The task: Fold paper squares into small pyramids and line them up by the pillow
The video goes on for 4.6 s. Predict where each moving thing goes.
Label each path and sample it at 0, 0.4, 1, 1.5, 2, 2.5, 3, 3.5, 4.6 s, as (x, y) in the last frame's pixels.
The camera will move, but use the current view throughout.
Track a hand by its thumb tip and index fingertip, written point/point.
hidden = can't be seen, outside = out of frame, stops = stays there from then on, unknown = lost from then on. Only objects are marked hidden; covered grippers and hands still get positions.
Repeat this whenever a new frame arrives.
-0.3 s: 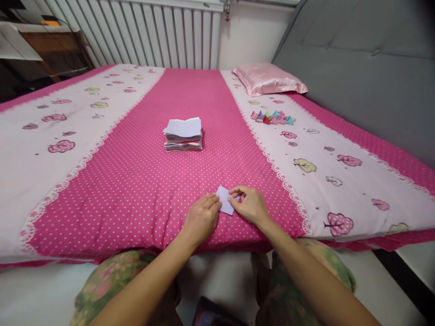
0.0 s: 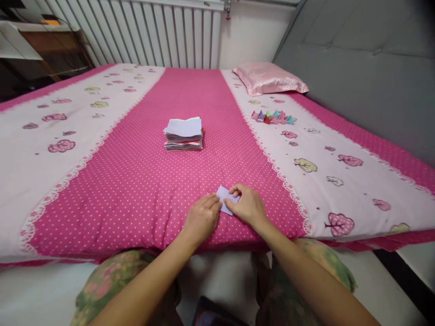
left hand: (218, 207)/(223, 204) (218, 207)/(223, 205) (218, 208)/(223, 205) (220, 206)/(224, 205) (213, 208)/(218, 206) (202, 206)/(203, 210) (217, 210)/(224, 192) (222, 204)/(220, 202) (226, 207)/(224, 203)
right hand: (227, 199)/(230, 194) (233, 198)/(231, 193) (244, 193)/(243, 189) (231, 196)/(232, 193) (232, 196)/(232, 192) (233, 195)/(234, 191) (235, 199)/(235, 195) (242, 192)/(235, 198) (230, 202)/(230, 198)

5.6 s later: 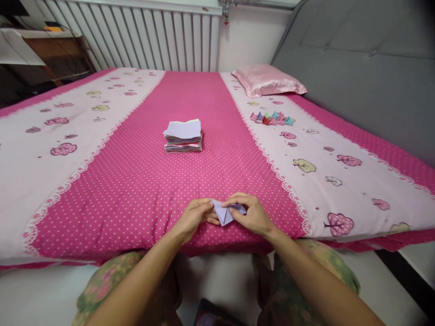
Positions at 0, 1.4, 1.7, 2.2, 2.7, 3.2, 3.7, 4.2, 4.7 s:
lavender folded paper: (224, 212) (230, 210) (229, 210) (227, 207) (221, 202) (219, 205) stops
left hand: (220, 203)/(222, 210) (224, 210)/(223, 214) (223, 208)/(223, 216) (227, 214)/(222, 215) (224, 208)/(222, 208) stops
right hand: (231, 210)/(220, 206) (226, 207)/(229, 212) (226, 207)/(230, 212) (224, 208)/(228, 210) (228, 206)/(226, 200) (226, 206)/(221, 199) (227, 206)/(222, 208) (228, 206)/(224, 205) (229, 207)/(226, 206)

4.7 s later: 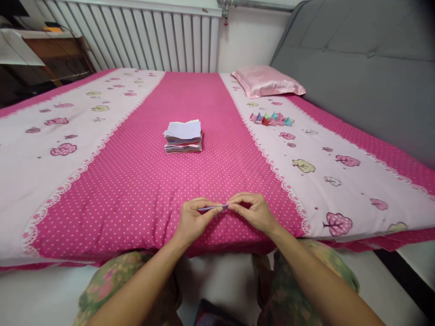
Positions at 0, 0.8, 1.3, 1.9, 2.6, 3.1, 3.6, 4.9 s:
lavender folded paper: (220, 207) (224, 206) (228, 202) (231, 212) (223, 205) (223, 206) (231, 213) (223, 200)
left hand: (222, 208)/(223, 209) (226, 213)/(225, 218) (225, 209)/(223, 213) (226, 217)/(225, 224) (220, 202)/(220, 208) (220, 201)/(219, 208) (227, 208)/(227, 214) (230, 211)/(229, 202)
right hand: (229, 207)/(226, 206) (229, 204)/(228, 204) (232, 197)/(232, 201) (231, 200)/(230, 201) (229, 211)/(225, 199) (229, 209)/(224, 199) (225, 211)/(220, 200) (227, 206)/(222, 187)

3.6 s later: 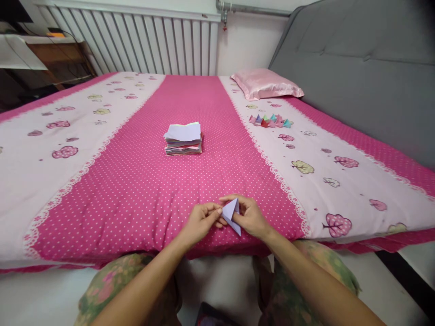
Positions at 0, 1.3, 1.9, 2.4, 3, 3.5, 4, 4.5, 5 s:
lavender folded paper: (231, 215) (223, 202) (228, 211) (231, 217) (230, 215) (233, 210) stops
left hand: (227, 209)/(227, 216) (230, 212)/(229, 203) (231, 206)/(230, 213) (240, 219)/(236, 226) (241, 227)/(236, 225) (232, 220)/(230, 210) (227, 210)/(229, 210) (224, 217)/(229, 209) (225, 217)/(230, 208)
right hand: (225, 212)/(220, 201) (227, 207)/(222, 188) (230, 207)/(234, 200) (229, 204)/(231, 210) (227, 202)/(229, 208) (230, 198)/(230, 203) (232, 201)/(229, 198) (243, 210)/(235, 208) (241, 212)/(233, 208)

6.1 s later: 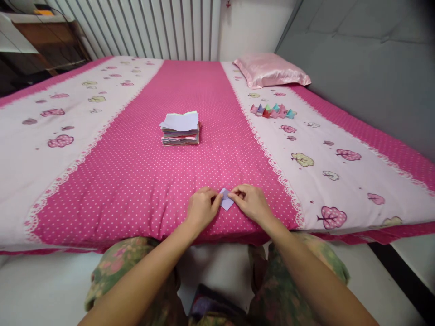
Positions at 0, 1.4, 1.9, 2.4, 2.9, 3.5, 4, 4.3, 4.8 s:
lavender folded paper: (226, 199) (228, 200) (230, 207) (233, 202) (231, 207) (226, 207) (230, 210) (231, 210) (223, 202)
left hand: (222, 194)/(219, 202) (228, 199)/(229, 194) (227, 200)/(229, 206) (223, 203)/(225, 200) (222, 207)/(221, 210) (222, 208)/(218, 216) (222, 212)/(228, 217) (230, 212)/(231, 210) (224, 201)/(224, 207)
right hand: (229, 194)/(231, 198) (229, 194)/(234, 194) (228, 197)/(226, 198) (232, 191)/(232, 193) (228, 197)/(228, 198) (221, 200)/(220, 201) (224, 201)/(224, 201) stops

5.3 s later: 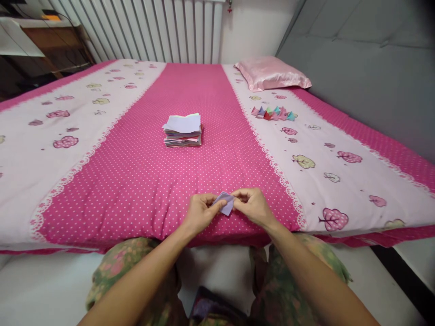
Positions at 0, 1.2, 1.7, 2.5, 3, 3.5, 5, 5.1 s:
left hand: (227, 202)/(226, 207) (219, 200)/(220, 200) (218, 201)/(220, 200) (219, 203)/(222, 204) (220, 205)/(225, 204) (221, 199)/(223, 192) (221, 203)/(223, 200) (222, 202)/(223, 200)

